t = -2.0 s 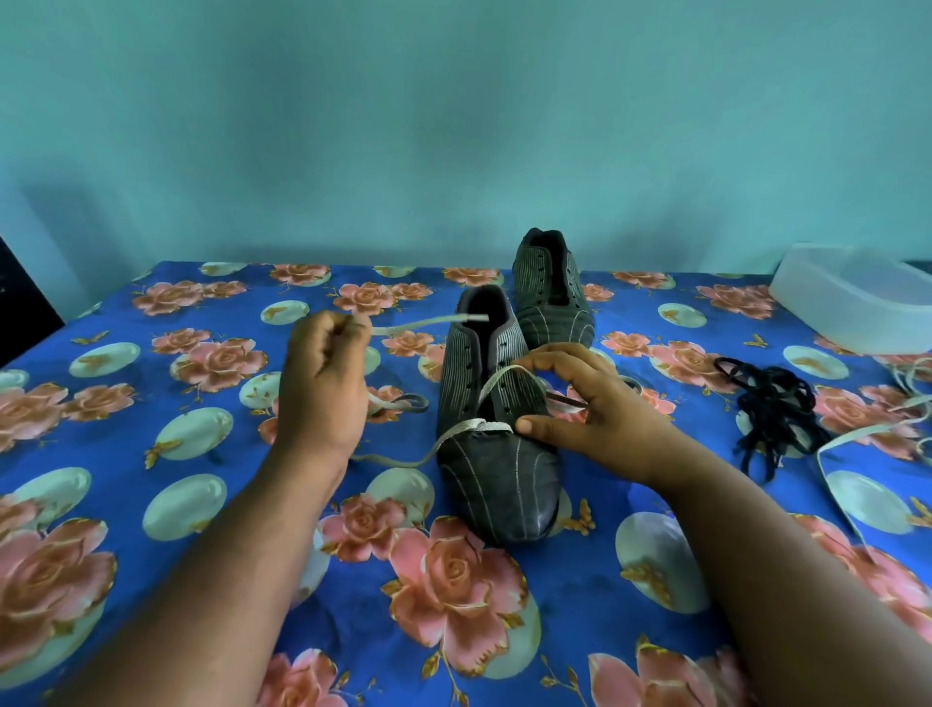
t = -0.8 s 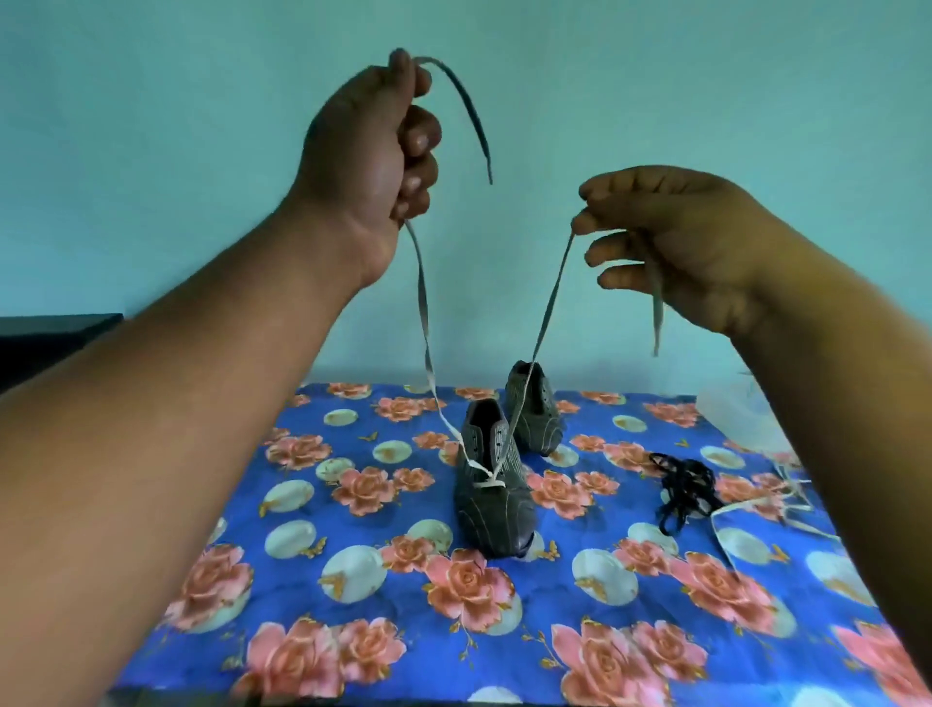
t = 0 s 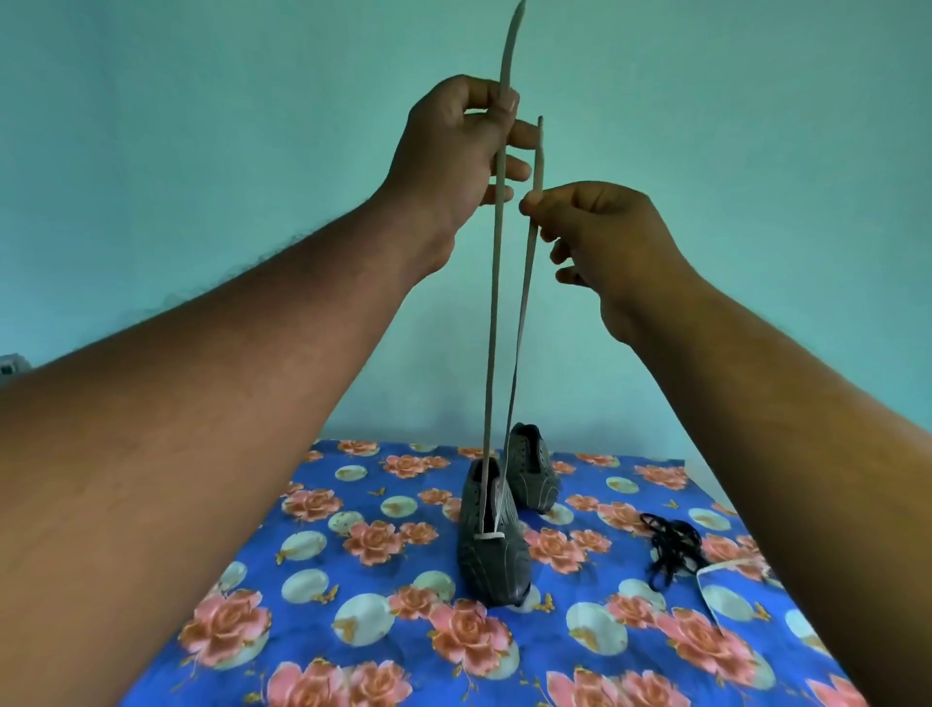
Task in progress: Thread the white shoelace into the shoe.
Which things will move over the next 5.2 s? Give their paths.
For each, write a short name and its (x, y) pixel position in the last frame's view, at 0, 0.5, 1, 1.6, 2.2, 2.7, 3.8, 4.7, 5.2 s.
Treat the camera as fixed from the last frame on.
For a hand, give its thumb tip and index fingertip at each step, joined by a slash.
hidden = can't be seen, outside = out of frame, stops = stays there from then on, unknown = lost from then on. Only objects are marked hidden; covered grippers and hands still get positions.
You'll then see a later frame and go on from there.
left hand: (504, 99)/(513, 107) (467, 362)/(460, 370) (481, 529)/(456, 526) (435, 505)/(425, 520) (485, 546)/(481, 504) stops
right hand: (531, 192)/(525, 211) (552, 362)/(548, 373) (524, 511)/(539, 524) (522, 544)/(527, 550) (484, 532)/(486, 534) (510, 528)/(512, 536) (521, 507)/(524, 512) (497, 528)/(501, 536) (500, 534)/(494, 520)

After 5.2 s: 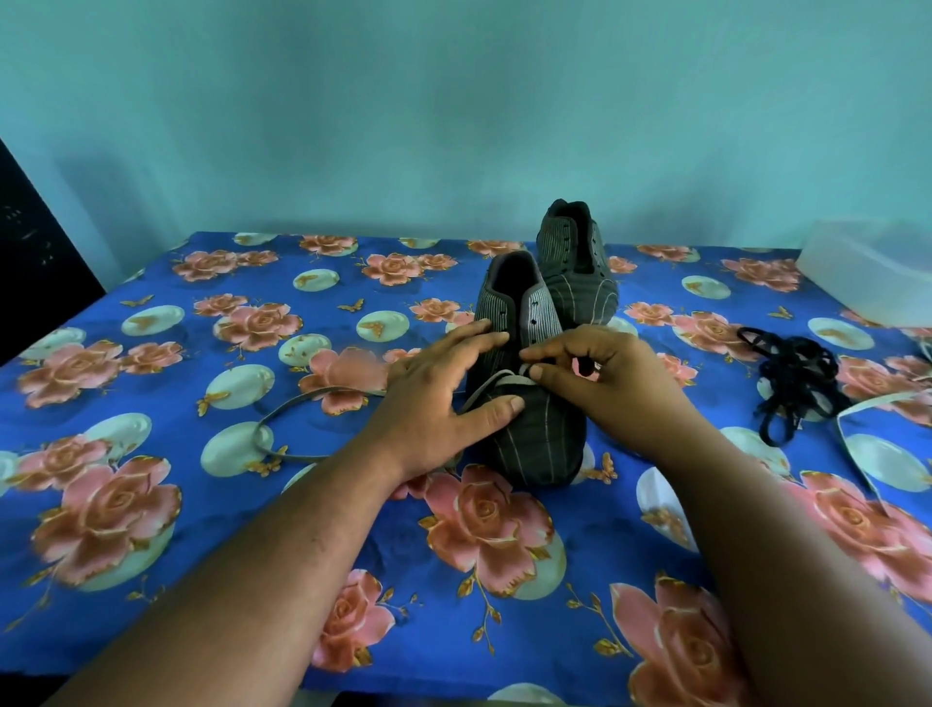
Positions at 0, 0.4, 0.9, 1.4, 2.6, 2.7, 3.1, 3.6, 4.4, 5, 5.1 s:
white shoelace: (515, 380) (525, 381) (528, 377) (525, 373) (519, 352) (518, 352) (538, 374) (520, 385) hidden hidden hidden
left hand: (519, 397)/(505, 330) (523, 404)/(507, 333) (509, 380)/(504, 362) (515, 368)/(512, 374) (536, 367)/(519, 376) (533, 362)/(515, 376) (529, 372)/(491, 376) (441, 342)/(394, 372) unknown
right hand: (536, 369)/(527, 348) (583, 307)/(578, 317) (553, 354)/(553, 343) (535, 360)/(535, 375) (529, 326)/(524, 324) (530, 325)/(524, 323) (577, 297)/(595, 310) (641, 303)/(667, 317) unknown

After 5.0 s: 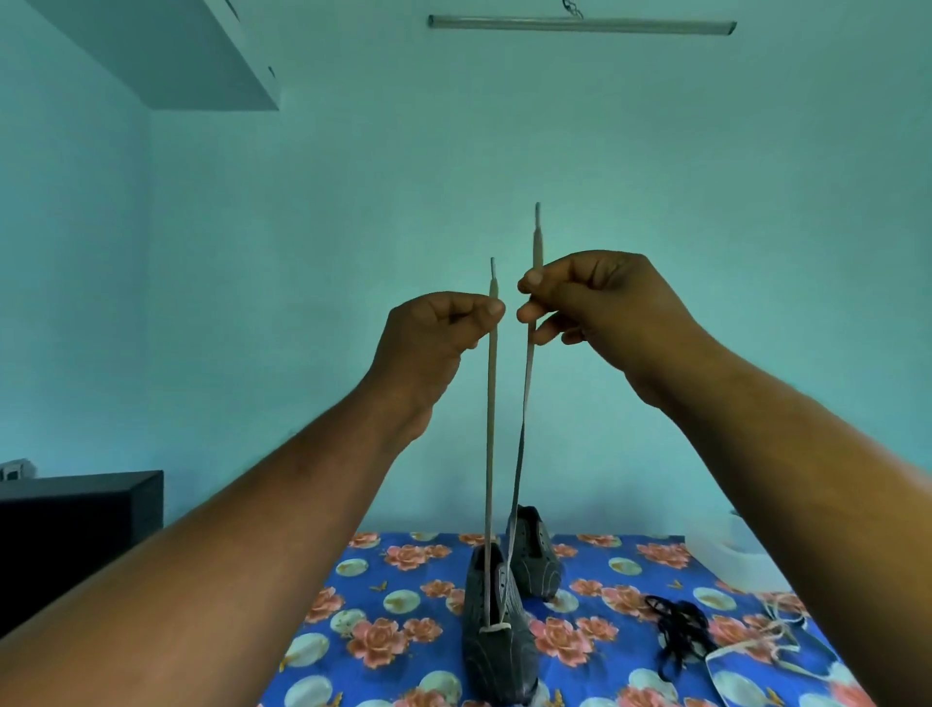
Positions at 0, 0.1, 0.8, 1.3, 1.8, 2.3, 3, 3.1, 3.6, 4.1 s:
left hand: (498, 299)/(498, 305) (498, 293)/(502, 293) (467, 333)/(475, 347) (465, 644)/(446, 646) (464, 625)/(458, 624) (497, 618)/(496, 620) (485, 624)/(486, 617) (487, 626)/(486, 618) (449, 611)/(445, 615) (436, 596)/(432, 606)
right hand: (535, 275)/(525, 288) (536, 264)/(523, 285) (543, 319)/(523, 335) (508, 595)/(540, 608) (527, 595)/(538, 624) (510, 618)/(522, 631) (511, 618)/(524, 632) (510, 615)/(522, 629) (509, 623)/(521, 632) (509, 626)/(521, 633)

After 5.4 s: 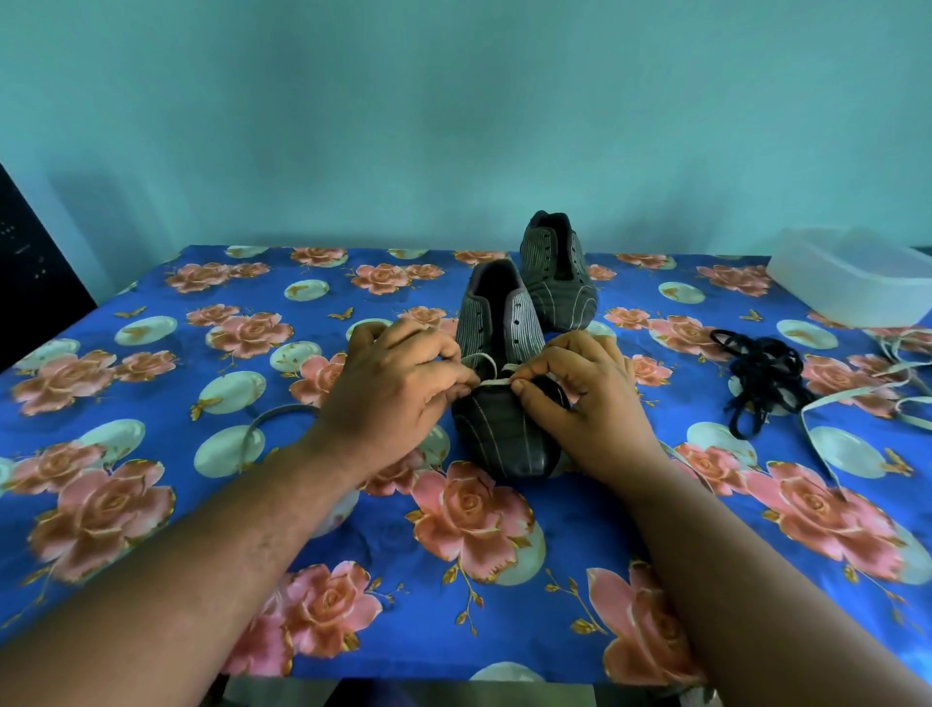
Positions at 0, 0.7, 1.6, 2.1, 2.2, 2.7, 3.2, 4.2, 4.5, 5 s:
left hand: (463, 384)/(468, 374) (478, 379)/(458, 392) (488, 402)/(472, 400) (481, 383)/(441, 348) (476, 370)/(435, 313) (411, 340)/(416, 361) (383, 376)/(381, 400) (378, 383)/(358, 421) (388, 394)/(355, 427) (435, 371)/(392, 401)
right hand: (521, 381)/(516, 379) (521, 379)/(518, 372) (497, 334)/(498, 347) (490, 318)/(491, 334) (490, 330)/(491, 339) (571, 349)/(577, 364) (603, 359)/(609, 382) (608, 387)/(621, 415) (597, 415)/(601, 438) (555, 356)/(569, 356)

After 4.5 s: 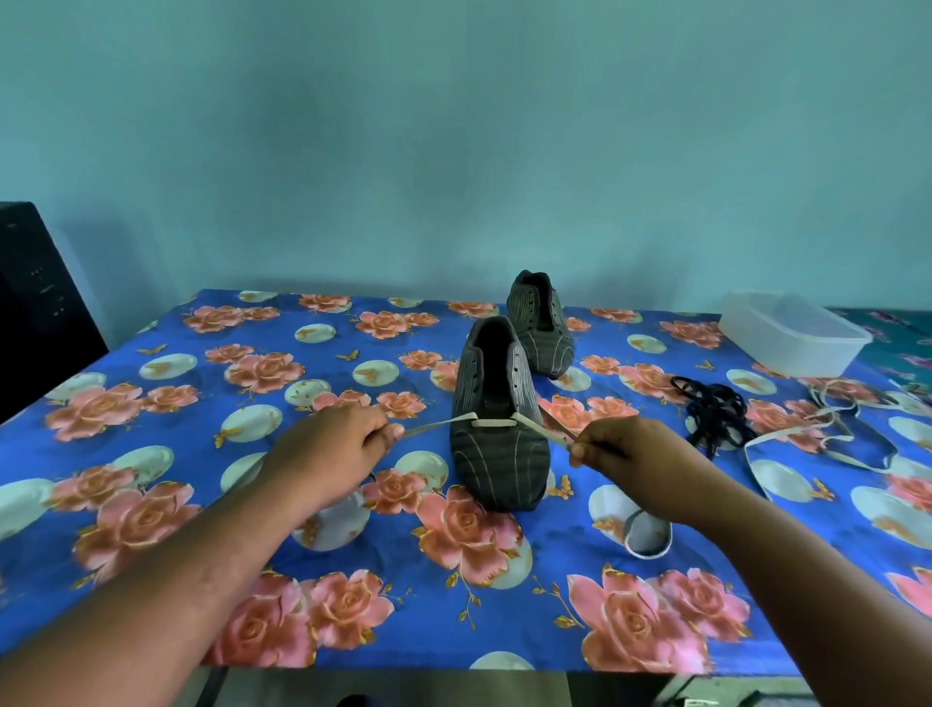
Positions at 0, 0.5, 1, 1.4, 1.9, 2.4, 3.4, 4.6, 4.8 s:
left hand: (398, 425)/(369, 454) (439, 406)/(401, 432) (478, 429)/(461, 432) (478, 431)/(465, 402) (472, 422)/(474, 382) (466, 409)/(466, 406) (445, 377)/(444, 377) (445, 388)/(433, 402) (390, 360)/(379, 371)
right hand: (574, 445)/(579, 465) (539, 396)/(551, 396) (537, 389)/(530, 392) (506, 414)/(510, 414) (496, 411)/(497, 415) (484, 414)/(484, 412) (510, 408)/(525, 397) stops

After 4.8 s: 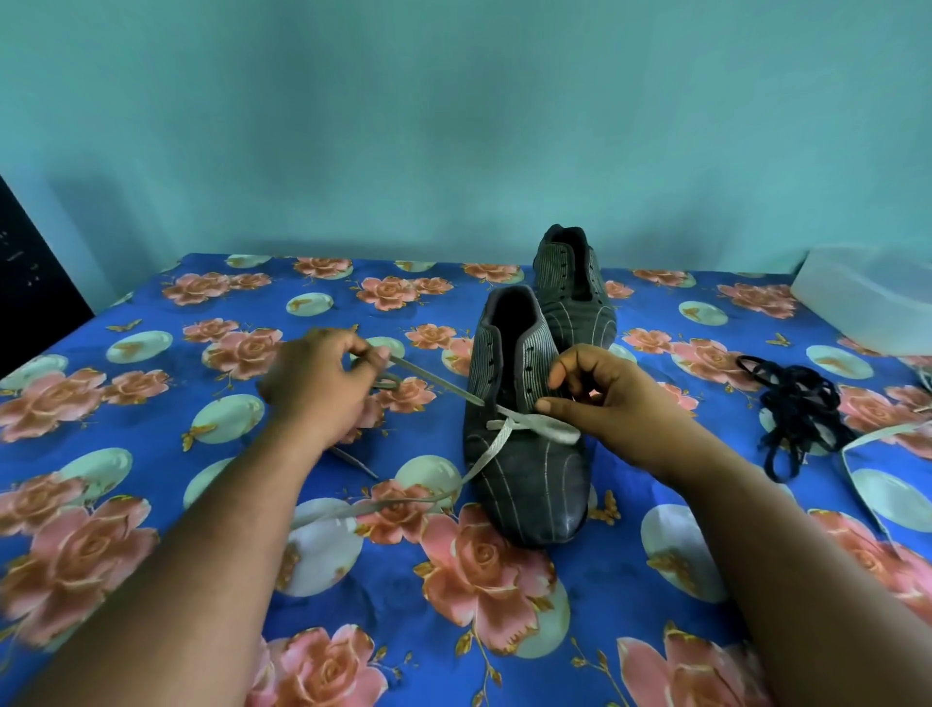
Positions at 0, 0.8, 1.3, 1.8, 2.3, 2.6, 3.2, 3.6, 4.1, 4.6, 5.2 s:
white shoelace: (511, 423) (516, 422) (508, 426) (506, 427) (505, 429) (506, 427) (511, 425) (517, 400) (552, 399) (525, 426) (523, 419)
left hand: (389, 342)/(377, 355) (484, 402)/(478, 402) (405, 361)/(401, 371) (471, 383)/(464, 386) (472, 382)/(467, 402) (484, 382)/(468, 422) (473, 383)/(475, 373) (522, 425)/(520, 421) (534, 403)/(523, 419) (536, 397)/(539, 397) (519, 343)/(529, 350)
right hand: (538, 406)/(553, 390) (540, 405)/(533, 386) (545, 410)/(511, 394) (509, 402)/(500, 408) (498, 413)/(508, 421) (495, 403)/(501, 418) (526, 440)/(501, 405) (521, 407)/(527, 413) (733, 262)/(704, 329) (548, 377)/(538, 387) (624, 322)/(608, 355)

